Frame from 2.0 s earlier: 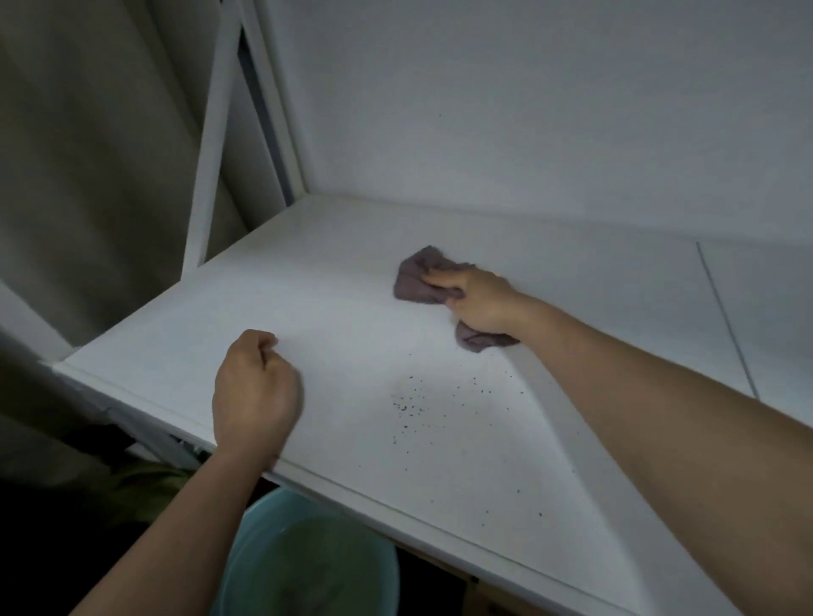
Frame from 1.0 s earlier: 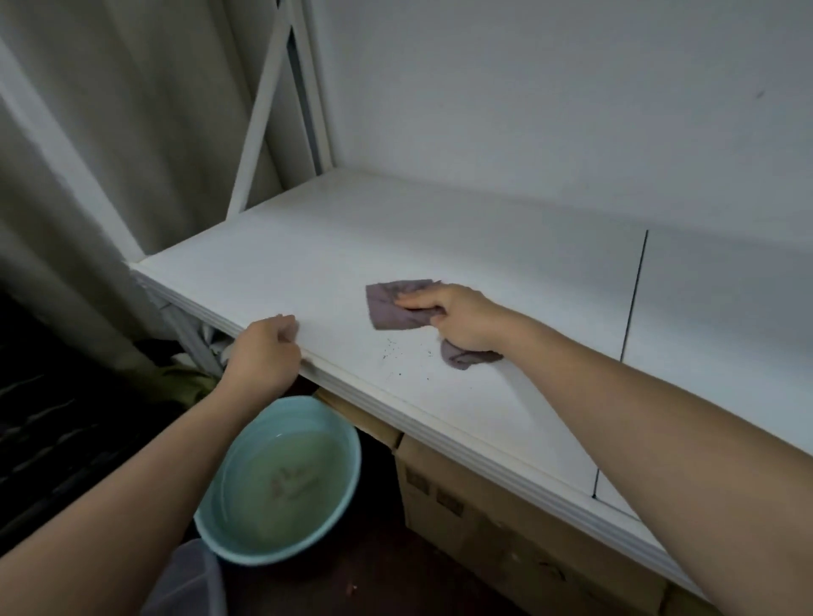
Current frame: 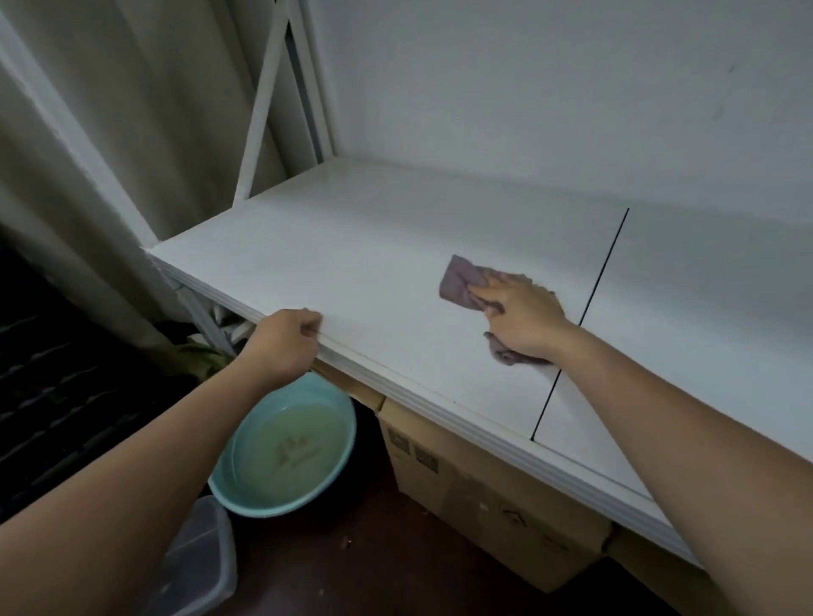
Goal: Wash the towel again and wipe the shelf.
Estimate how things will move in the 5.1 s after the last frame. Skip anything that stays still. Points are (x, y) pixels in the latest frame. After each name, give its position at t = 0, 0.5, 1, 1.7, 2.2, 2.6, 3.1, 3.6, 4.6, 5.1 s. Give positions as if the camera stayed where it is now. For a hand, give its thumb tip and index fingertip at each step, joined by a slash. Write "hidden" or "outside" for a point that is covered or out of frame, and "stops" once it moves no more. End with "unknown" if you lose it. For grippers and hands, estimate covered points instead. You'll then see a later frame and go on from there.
purple towel: (478, 295) (361, 377) (513, 337) (470, 281) (521, 328) (789, 328) (520, 349) (810, 419) (529, 368) outside
left hand: (295, 338)/(315, 331) (292, 309)/(319, 293) (374, 303)/(375, 296) (383, 282)/(367, 266) (397, 300)/(381, 291) (457, 308)/(445, 295) (440, 294)/(441, 286) (435, 303)/(433, 299) (334, 313)/(353, 292) (622, 335)/(654, 316)
right hand: (488, 303)/(464, 281) (381, 352)/(339, 335) (513, 305)/(510, 280) (459, 270)/(461, 241) (539, 316)/(508, 292) (780, 308)/(804, 298) (533, 348)/(498, 333) (792, 390)/(787, 350) (511, 374)/(490, 343) outside

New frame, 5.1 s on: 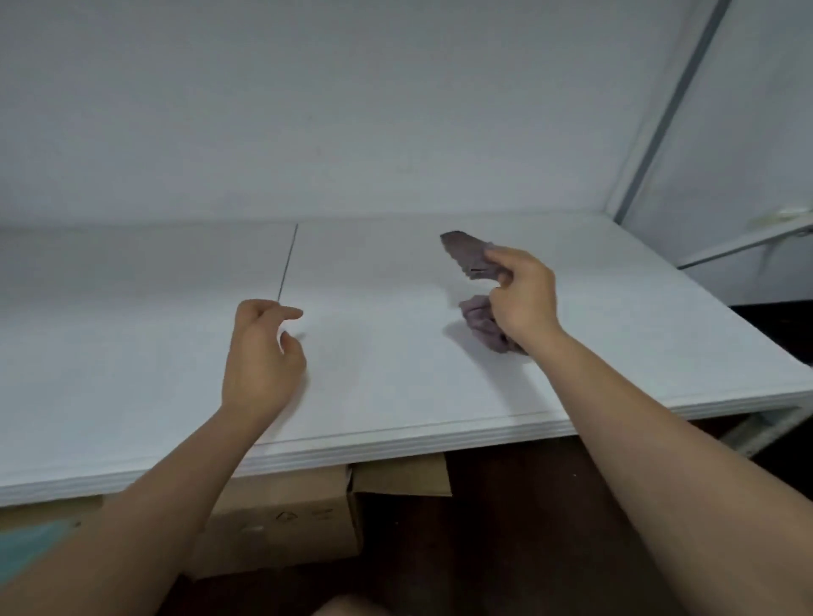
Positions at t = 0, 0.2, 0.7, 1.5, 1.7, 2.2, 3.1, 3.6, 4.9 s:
purple towel: (483, 295) (555, 331) (551, 295) (302, 380) (175, 432) (346, 304) (91, 519) (294, 398) (480, 367)
left hand: (280, 330)/(297, 308) (361, 318)/(372, 299) (347, 328)/(349, 311) (160, 333)/(181, 309) (46, 362)/(72, 333) (31, 440)/(9, 441) outside (159, 348)/(193, 317) (230, 350)/(242, 332)
right hand: (509, 285)/(489, 251) (547, 325)/(548, 306) (555, 295)/(536, 274) (289, 412)/(269, 364) (168, 511)/(121, 455) (331, 301)/(337, 281) (94, 533)/(7, 545) (303, 432)/(271, 387) (448, 373)/(470, 324)

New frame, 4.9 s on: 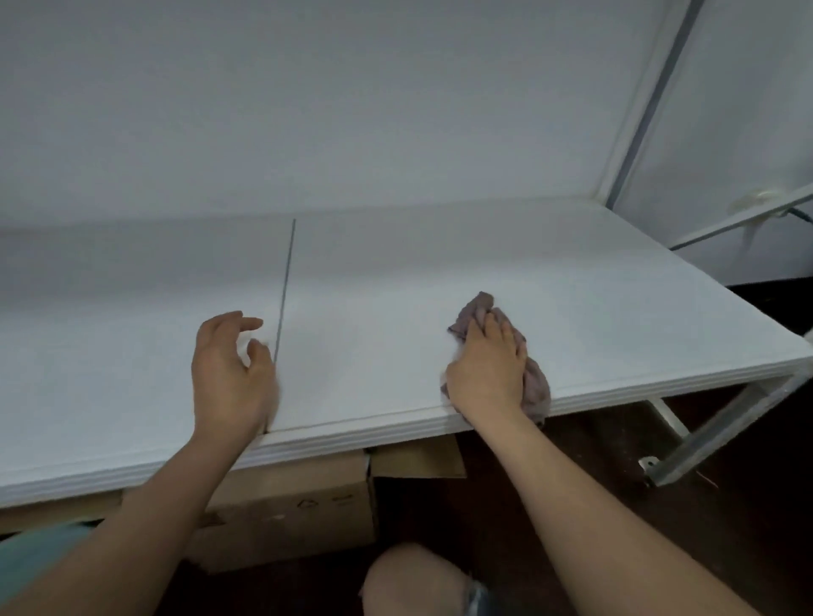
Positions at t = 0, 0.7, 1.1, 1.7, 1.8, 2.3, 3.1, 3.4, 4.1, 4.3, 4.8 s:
purple towel: (493, 349) (53, 420) outside outside outside outside outside outside outside outside outside
left hand: (250, 339)/(260, 321) outside outside outside outside outside outside outside outside outside outside
right hand: (462, 356)/(481, 308) (19, 433)/outside outside outside outside (8, 603)/outside outside outside outside outside outside

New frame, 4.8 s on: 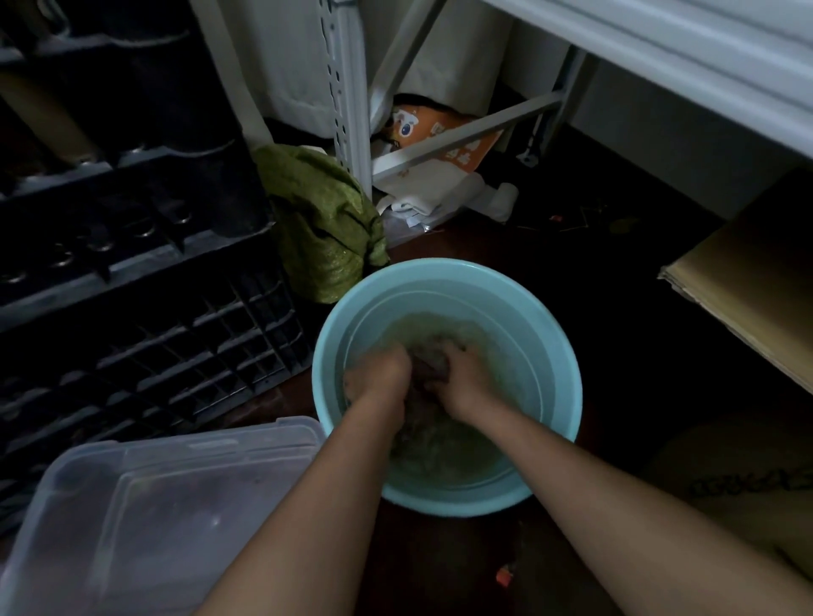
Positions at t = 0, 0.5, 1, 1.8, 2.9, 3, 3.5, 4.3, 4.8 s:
purple towel: (424, 387) (438, 370) (439, 338) (449, 354) (463, 408) (463, 408) (465, 410) (369, 312) outside
left hand: (398, 347)/(398, 355) (423, 333)/(453, 343) (423, 316)/(459, 346) (450, 327)/(445, 335) (466, 392)/(459, 395) (467, 398)/(461, 399) (473, 399)/(465, 400) (310, 254)/(310, 282) unknown
right hand: (423, 377)/(431, 343) (437, 305)/(440, 314) (416, 332)/(429, 307) (448, 342)/(427, 334) (427, 380)/(424, 408) (429, 386)/(423, 411) (434, 396)/(432, 413) (424, 309)/(407, 316) unknown

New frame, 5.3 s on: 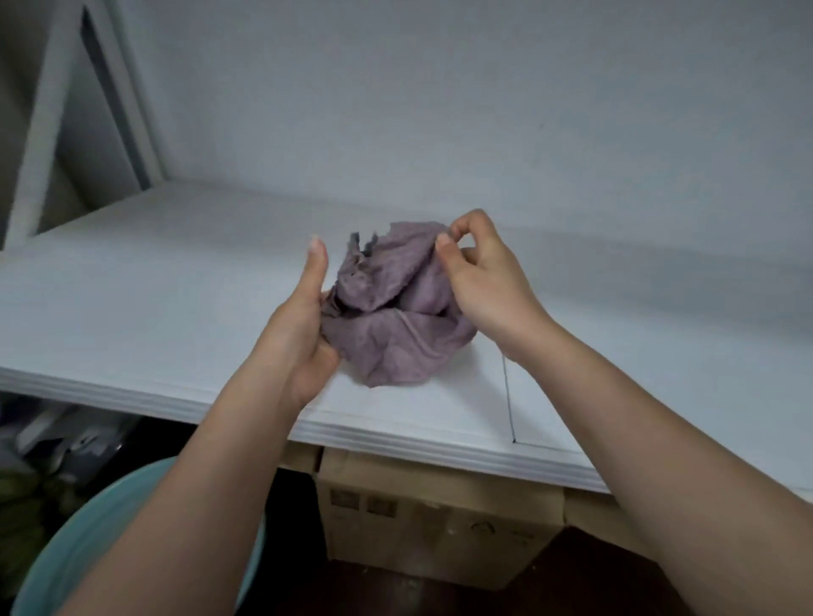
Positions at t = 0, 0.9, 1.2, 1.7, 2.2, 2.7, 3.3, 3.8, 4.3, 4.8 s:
purple towel: (396, 305) (667, 367) outside (775, 371) (738, 328) outside (643, 283) outside (667, 323) (790, 340)
left hand: (326, 252)/(384, 282) (585, 306)/(543, 296) (721, 346)/(678, 325) (673, 320)/(653, 293) (657, 307)/(614, 272) (659, 311)/(612, 294) (651, 308)/(611, 297) (638, 305)/(610, 277) (580, 307)/(542, 280) (563, 327)/(539, 313)
right hand: (439, 234)/(445, 245) (660, 337)/(685, 323) outside (771, 341)/(782, 325) (719, 299)/(737, 286) (812, 292)/outside (625, 265)/(621, 254) outside (664, 312)/(699, 299) outside/(784, 285)

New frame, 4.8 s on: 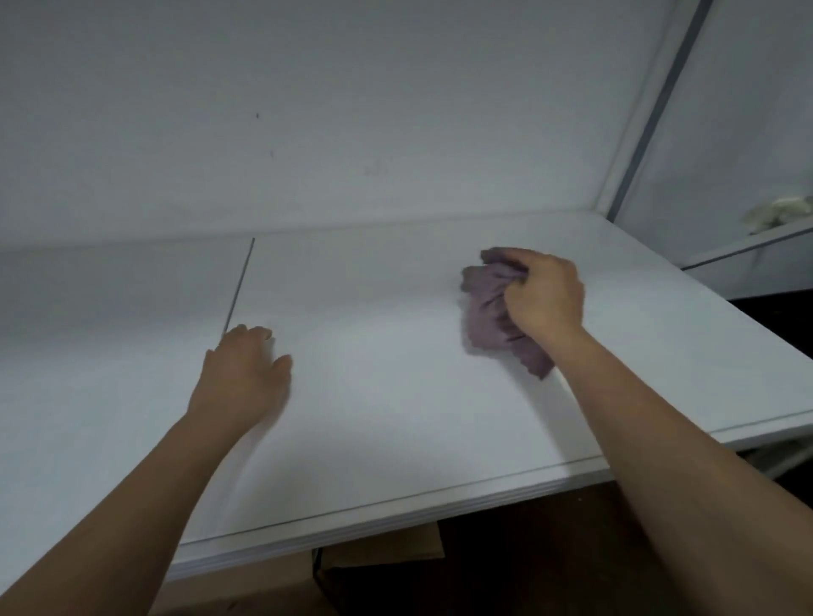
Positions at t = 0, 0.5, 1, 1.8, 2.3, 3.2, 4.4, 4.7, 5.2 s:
purple towel: (500, 307) (413, 321) (588, 328) (282, 356) (209, 358) (91, 399) (91, 298) outside outside
left hand: (284, 354)/(267, 340) (273, 351)/(256, 329) (356, 337)/(344, 314) (69, 446)/(20, 414) (26, 460)/outside outside outside outside outside
right hand: (517, 275)/(491, 251) (389, 311)/(430, 286) (609, 307)/(599, 297) (291, 328)/(278, 312) (216, 352)/(205, 321) (94, 361)/(70, 339) (69, 292)/(62, 271) outside outside

